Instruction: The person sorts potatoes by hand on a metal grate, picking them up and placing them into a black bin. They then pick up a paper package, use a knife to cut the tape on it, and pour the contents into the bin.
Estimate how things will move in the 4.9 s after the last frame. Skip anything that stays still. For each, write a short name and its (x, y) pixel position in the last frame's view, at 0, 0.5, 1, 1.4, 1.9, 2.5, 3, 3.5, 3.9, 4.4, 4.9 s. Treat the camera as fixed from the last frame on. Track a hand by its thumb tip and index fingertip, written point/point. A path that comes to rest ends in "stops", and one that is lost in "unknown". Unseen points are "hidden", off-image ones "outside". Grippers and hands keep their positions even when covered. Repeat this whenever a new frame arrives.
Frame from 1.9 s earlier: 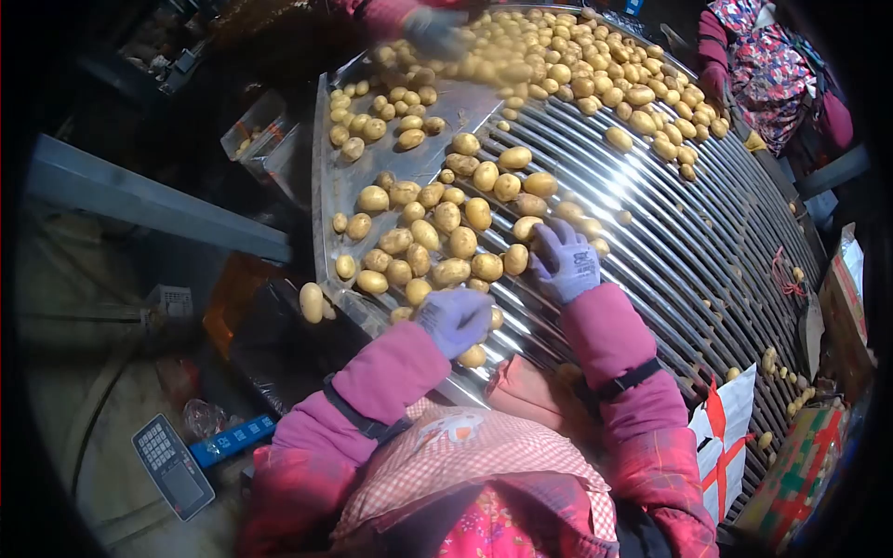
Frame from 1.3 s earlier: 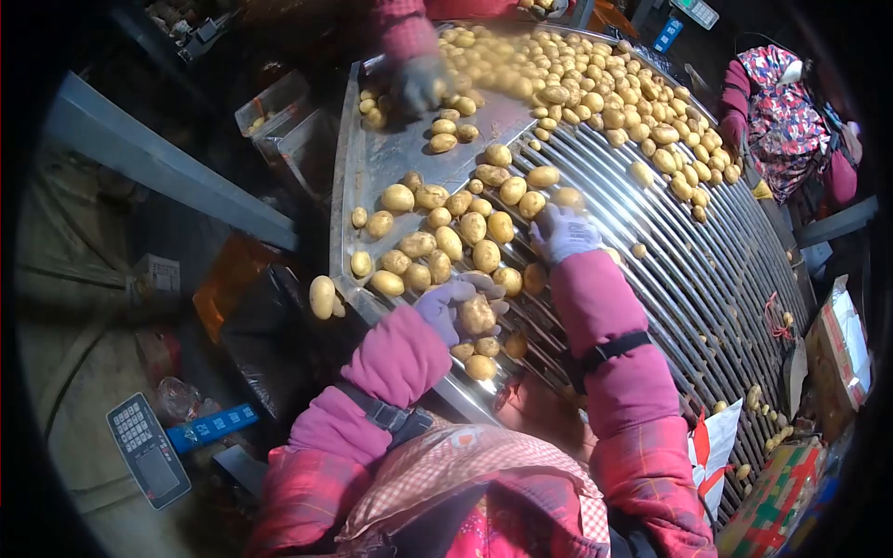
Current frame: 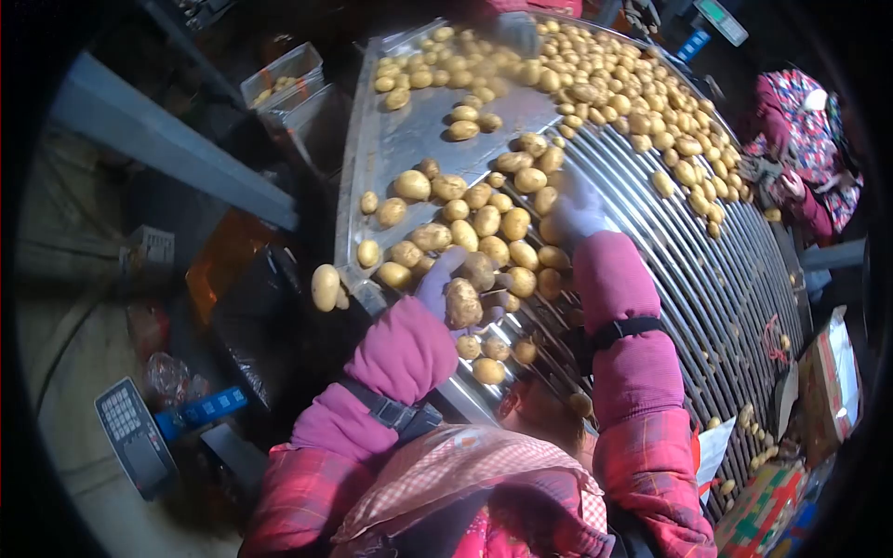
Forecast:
handful of three mixed potatoes: (470, 289) (458, 279) (459, 278) (302, 289) (252, 349) (232, 332) (238, 342) (274, 177) hidden hidden hidden
handful of small yellow potatoes: hidden hidden hidden hidden hidden hidden hidden hidden hidden (525, 163) (575, 209)
left hand: (456, 247)/(493, 265) (419, 240)/(471, 232) (445, 267)/(478, 237) (252, 273)/(269, 271) (216, 342)/(238, 326) (200, 336)/(217, 323) (213, 346)/(231, 333) (236, 165)/(253, 166) (455, 201)/(463, 182) (535, 181)/(529, 158) (564, 232)/(573, 208)
right hand: (558, 195)/(567, 167) (552, 244)/(541, 232) (618, 295)/(634, 280) (620, 294)/(635, 281) stops

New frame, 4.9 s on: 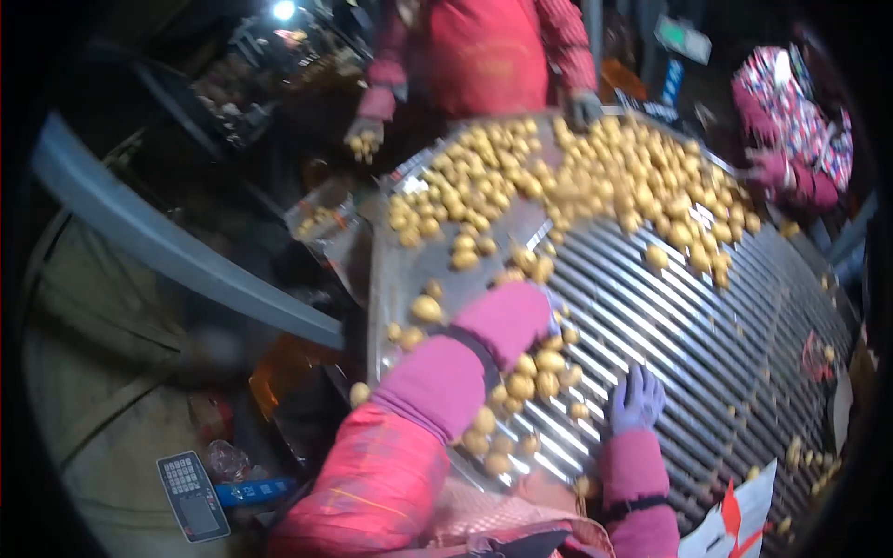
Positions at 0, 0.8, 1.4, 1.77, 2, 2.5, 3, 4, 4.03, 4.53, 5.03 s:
handful of small yellow potatoes: (557, 315) (552, 344) (537, 341) (341, 299) hidden hidden hidden hidden hidden hidden hidden
pair of yellow potatoes: hidden (424, 310) (424, 310) (424, 310) (424, 310) (424, 310) (424, 310) (432, 309) (434, 310) (389, 318) (339, 273)
left hand: (547, 338)/(556, 314) (541, 356)/(550, 346) (547, 358)/(552, 343) (321, 273)/(338, 280) (372, 262)/(380, 258) (561, 356)/(567, 327) (518, 312)/(523, 291) (435, 324)/(439, 301) (434, 327)/(441, 305) (367, 313)/(387, 302) (323, 266)/(322, 268)

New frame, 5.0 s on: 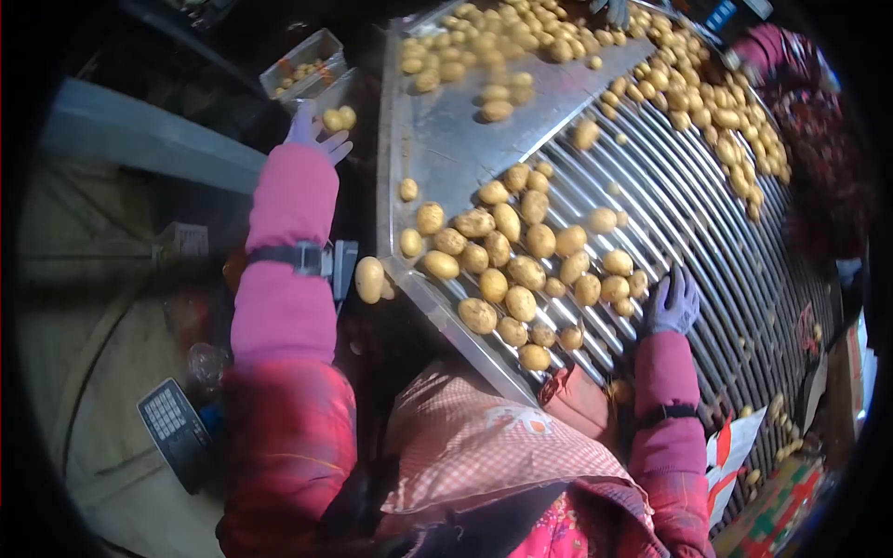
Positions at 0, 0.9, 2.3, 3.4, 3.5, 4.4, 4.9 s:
handful of three large potatoes: (498, 308) (498, 308) (422, 287) (456, 334) (455, 330) (429, 325) hidden
left hand: (321, 108)/(316, 115) (551, 233)/(551, 190) (399, 278)/(433, 266) (405, 317)/(464, 299) (406, 315)/(461, 297) (354, 315)/(412, 290) (309, 356)/(328, 351)
right hand: (665, 281)/(677, 265) (664, 281)/(677, 266) (516, 358)/(489, 338) (530, 303)/(535, 268) (572, 313)/(584, 272) (461, 273)/(452, 242) (395, 225)/(379, 186)

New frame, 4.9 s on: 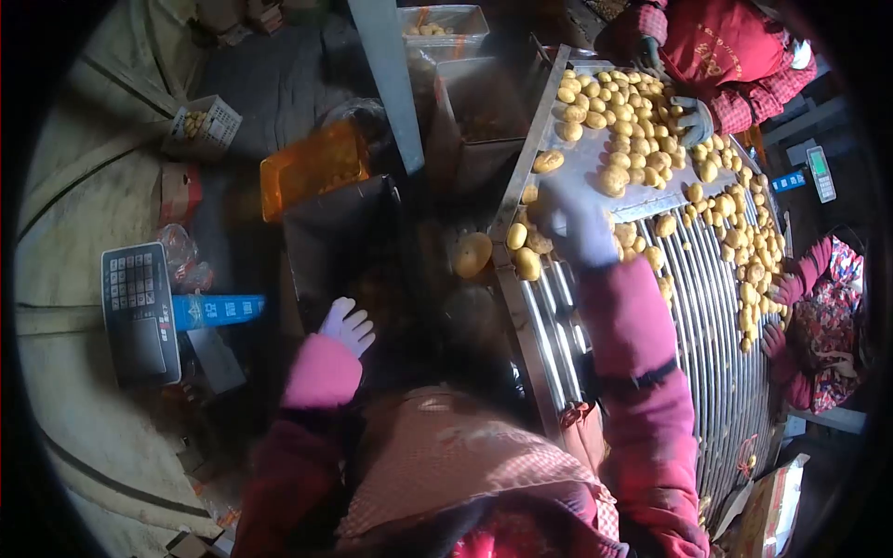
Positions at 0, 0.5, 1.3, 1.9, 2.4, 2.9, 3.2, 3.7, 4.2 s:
oval yellow potato: hidden hidden (627, 285) (640, 295) (642, 295) (630, 292) (645, 293) (592, 303) hidden
left hand: (341, 297)/(352, 301) (394, 289)/(412, 298) (593, 289)/(604, 264) (649, 310)/(644, 282) (650, 316)/(639, 295) (623, 316)/(633, 290) (634, 319)/(643, 294) (610, 316)/(619, 284) (470, 289)/(454, 233)
right hand: (544, 223)/(553, 185) (653, 351)/(680, 335) (678, 361)/(695, 357) stops

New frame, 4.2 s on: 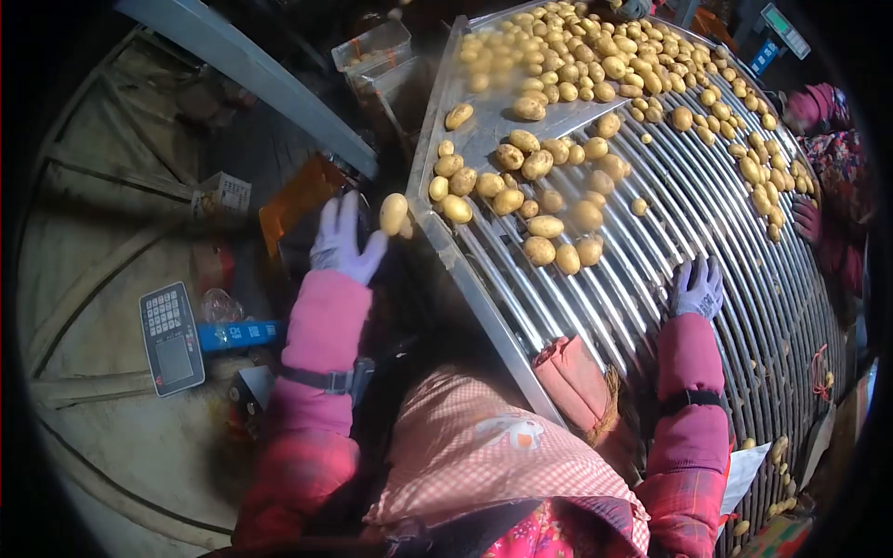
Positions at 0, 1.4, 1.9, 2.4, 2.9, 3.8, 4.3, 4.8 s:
left hand: (384, 239)/(353, 196) (540, 287)/(544, 244) (542, 290)/(539, 253) (541, 292)/(536, 254) (542, 294)/(544, 253) (541, 295)/(542, 251) stops

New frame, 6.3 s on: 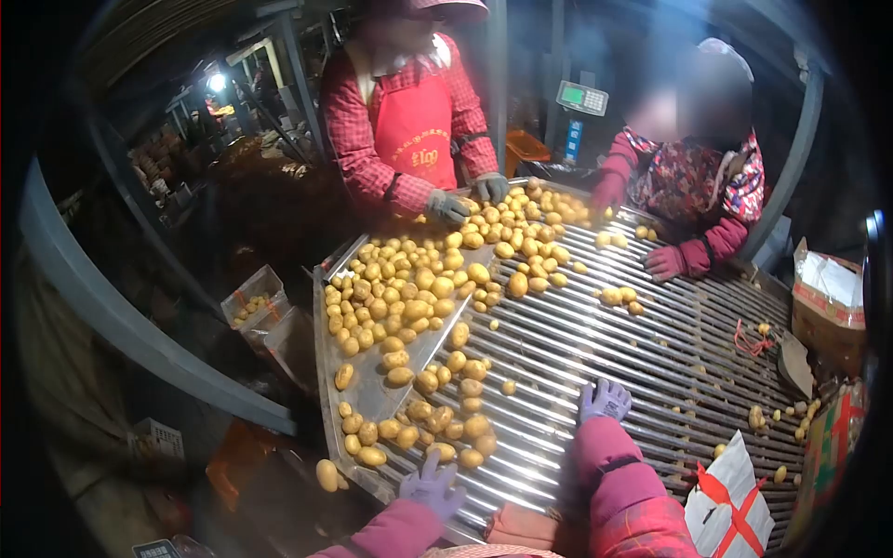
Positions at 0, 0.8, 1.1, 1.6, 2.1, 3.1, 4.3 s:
loose pile of potatoes: (427, 414) (427, 414) (423, 412) (405, 404) (381, 379) (388, 396) (388, 396)
left hand: (461, 492)/(454, 466) (455, 478)/(454, 452) (494, 461)/(497, 427) (413, 385)/(407, 359) (453, 390)/(448, 365) (423, 472)/(420, 444) (418, 468)/(415, 441)

